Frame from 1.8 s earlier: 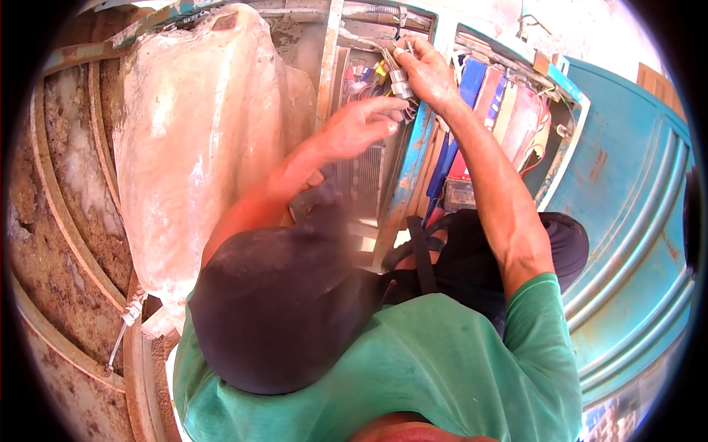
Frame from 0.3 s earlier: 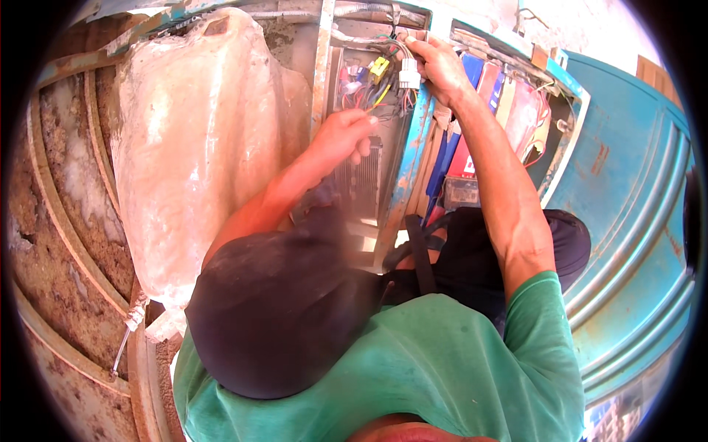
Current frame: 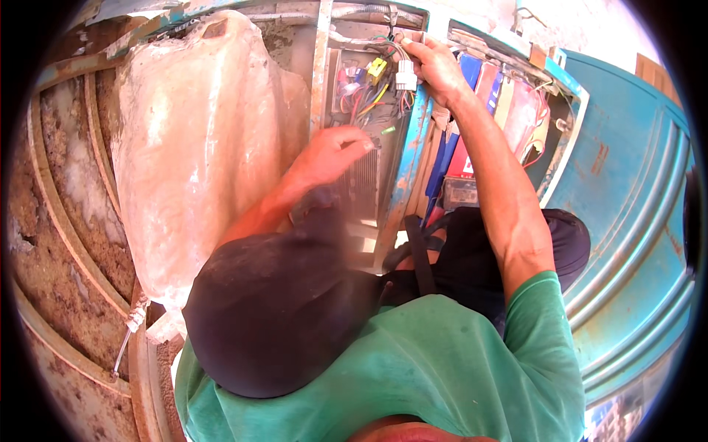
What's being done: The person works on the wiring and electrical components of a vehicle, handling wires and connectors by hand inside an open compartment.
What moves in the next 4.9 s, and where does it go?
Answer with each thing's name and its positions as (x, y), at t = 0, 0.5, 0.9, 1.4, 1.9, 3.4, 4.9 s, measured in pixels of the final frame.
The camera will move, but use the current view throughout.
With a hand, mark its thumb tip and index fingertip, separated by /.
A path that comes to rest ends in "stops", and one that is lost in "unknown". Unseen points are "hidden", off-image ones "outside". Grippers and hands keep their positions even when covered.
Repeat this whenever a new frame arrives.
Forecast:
bundle of colored wires with plastic connectors: (392, 80) (380, 83) (382, 81) (383, 81) (385, 81) (376, 94) (380, 93)
left hand: (369, 143)/(370, 146) (333, 103)/(340, 98) (352, 120)/(339, 87) (365, 129)/(362, 112) (369, 151)/(368, 107) (355, 127)/(356, 103) (366, 116)/(366, 98)
right hand: (403, 41)/(395, 45) (384, 57)/(383, 57) (387, 54)/(383, 52) (391, 52)/(386, 50) (391, 52)/(385, 50) (382, 69)/(386, 67) (383, 67)/(382, 62)

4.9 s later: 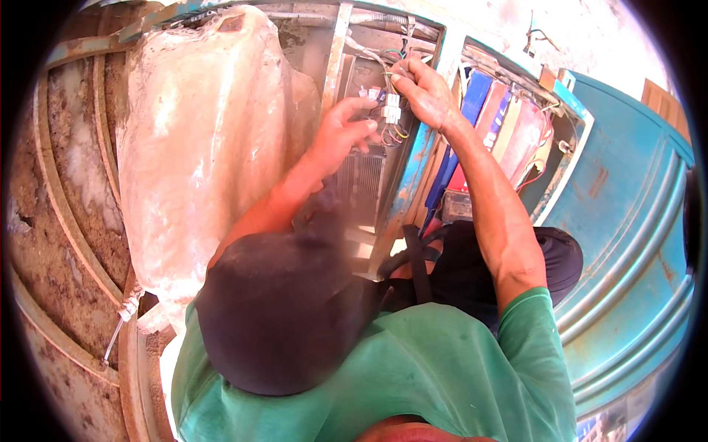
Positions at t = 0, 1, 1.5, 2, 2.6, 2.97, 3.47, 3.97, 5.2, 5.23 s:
left hand: (374, 125)/(375, 107) (365, 134)/(362, 115) (365, 131)/(366, 118) (355, 122)/(358, 116) (352, 122)/(359, 112) (352, 122)/(359, 112) (346, 118)/(353, 105) (343, 117)/(349, 102) (344, 104)/(350, 94) (344, 103)/(350, 92)
right hand: (394, 77)/(394, 72) (400, 78)/(395, 75) (408, 71)/(403, 72) (408, 70)/(403, 73) (407, 67)/(408, 73) (407, 71)/(402, 73) stops

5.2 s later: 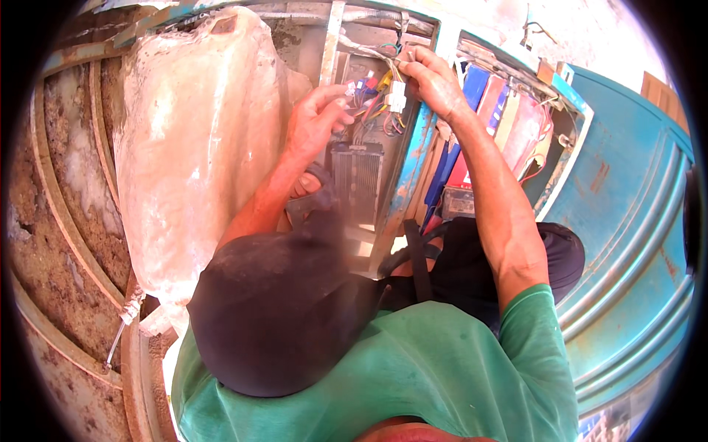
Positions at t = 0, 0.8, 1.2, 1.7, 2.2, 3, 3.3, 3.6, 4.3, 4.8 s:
left hand: (340, 101)/(346, 90) (392, 111)/(378, 86) (374, 110)/(374, 96) (349, 105)/(371, 98) (357, 109)/(369, 96) (365, 111)/(369, 91) (366, 112)/(371, 94) (365, 110)/(370, 90) (371, 97)/(371, 84) (365, 91)/(361, 88)

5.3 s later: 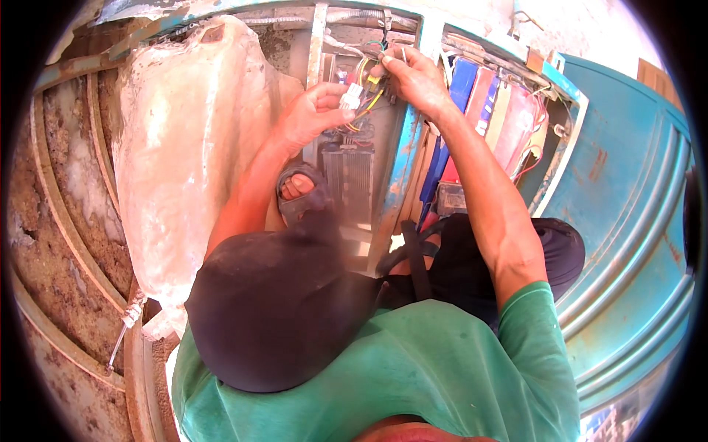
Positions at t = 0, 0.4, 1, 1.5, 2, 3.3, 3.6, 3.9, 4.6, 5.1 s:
left hand: (349, 109)/(348, 93) (323, 106)/(324, 87) (315, 99)/(316, 84) (310, 98)/(309, 86) (313, 100)/(311, 88) (338, 169)/(347, 145) (353, 174)/(361, 150) (350, 168)/(357, 140) (358, 161)/(352, 133) (357, 160)/(352, 135)

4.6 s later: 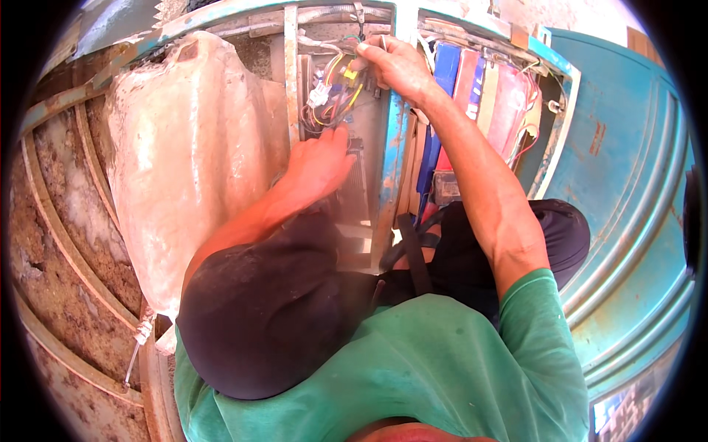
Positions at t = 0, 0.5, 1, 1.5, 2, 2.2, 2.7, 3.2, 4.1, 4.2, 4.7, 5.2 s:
left hand: (348, 159)/(339, 132) (347, 158)/(340, 133) (350, 155)/(341, 129) (344, 156)/(339, 140) (341, 152)/(339, 139) (345, 150)/(346, 140) (341, 140)/(340, 138) (344, 139)/(343, 137) stops
right hand: (359, 48)/(357, 51) (356, 49)/(355, 51) (355, 50)/(355, 51) (355, 49)/(354, 51) (356, 49)/(355, 51) (357, 49)/(355, 52) (357, 49)/(355, 51) (359, 52)/(356, 53) (359, 130)/(356, 121) stops

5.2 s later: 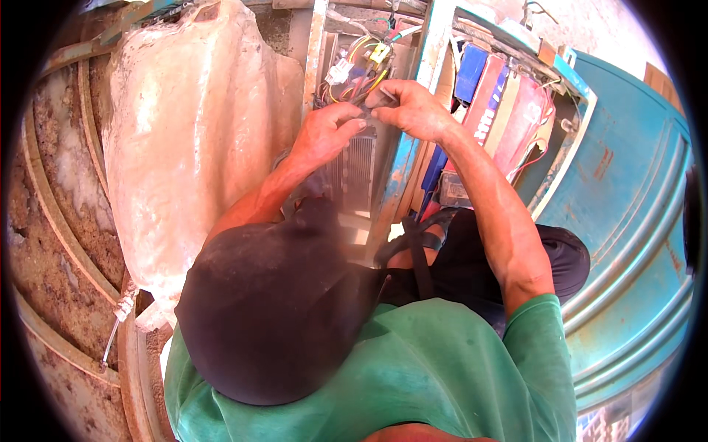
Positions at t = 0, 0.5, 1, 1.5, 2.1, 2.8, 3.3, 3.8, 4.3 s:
left hand: (361, 123)/(360, 119) (355, 127)/(358, 111) (342, 120)/(347, 108) (349, 121)/(350, 110) (355, 122)/(356, 115) (331, 128)/(333, 121) (334, 128)/(335, 122) (329, 128)/(333, 121) (331, 133)/(335, 125)
right hand: (376, 113)/(372, 108) (377, 110)/(373, 105) (379, 105)/(373, 97) (379, 99)/(375, 93) (375, 102)/(368, 96) (350, 134)/(351, 128) (347, 130)/(354, 123) stops

